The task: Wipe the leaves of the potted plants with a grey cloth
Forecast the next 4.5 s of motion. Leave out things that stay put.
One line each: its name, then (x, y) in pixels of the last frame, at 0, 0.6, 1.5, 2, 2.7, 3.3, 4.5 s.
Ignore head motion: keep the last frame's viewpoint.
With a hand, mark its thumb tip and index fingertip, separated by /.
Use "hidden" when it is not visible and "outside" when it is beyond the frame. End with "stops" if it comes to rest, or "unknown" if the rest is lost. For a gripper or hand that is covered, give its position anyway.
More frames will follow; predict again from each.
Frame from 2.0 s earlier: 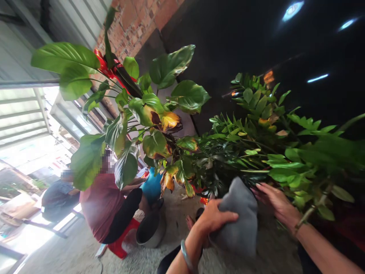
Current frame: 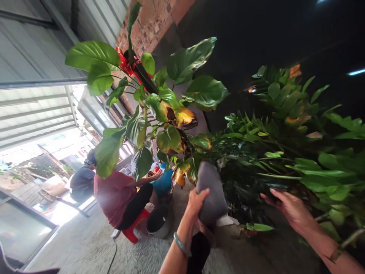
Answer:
grey cloth: (212, 194) (214, 210) (206, 190) (225, 185) (254, 207) (254, 234) (256, 228)
left hand: (211, 190)/(208, 192) (213, 200)/(210, 203) (205, 188)/(206, 190) (224, 183)/(223, 184) (255, 196)/(250, 194) (253, 222)/(250, 217) (258, 224)/(252, 216)
right hand: (267, 192)/(272, 193) (267, 192)/(273, 194) (271, 194)/(278, 194) (270, 190)/(277, 194) (272, 192)/(275, 194) (274, 195)/(279, 196) (274, 194)/(279, 197)

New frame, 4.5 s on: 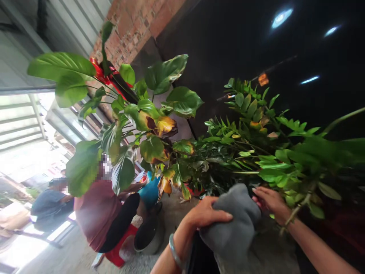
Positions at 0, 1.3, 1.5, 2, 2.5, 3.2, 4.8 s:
grey cloth: (233, 224) (192, 193) (193, 215) (202, 224) (211, 221) (195, 199) (235, 211)
left hand: (233, 219)/(230, 213) (192, 189)/(193, 193) (190, 204)/(193, 207) (201, 213)/(201, 217) (209, 212)/(208, 213) (190, 194)/(191, 193) (234, 204)/(229, 201)
right hand: (249, 189)/(253, 192) (242, 193)/(248, 194) (242, 194)/(247, 193) (240, 193)/(246, 194) (241, 193)/(247, 194) (242, 191)/(250, 192) (248, 190)/(253, 194)

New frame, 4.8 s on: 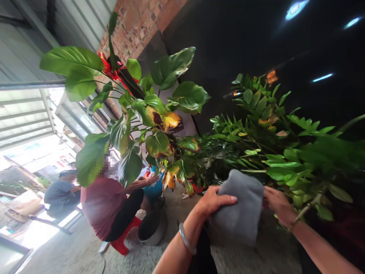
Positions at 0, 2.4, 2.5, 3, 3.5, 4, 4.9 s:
grey cloth: (240, 208) (192, 173) (195, 179) (205, 196) (204, 189) (203, 167) (245, 228)
left hand: (239, 201)/(234, 198) (194, 174)/(195, 177) unknown
right hand: (253, 189)/(258, 193) (250, 187)/(254, 189) (251, 187)/(255, 188) (251, 187)/(252, 188) (251, 187)/(254, 188) (250, 188)/(254, 188) (259, 187)/(260, 187)

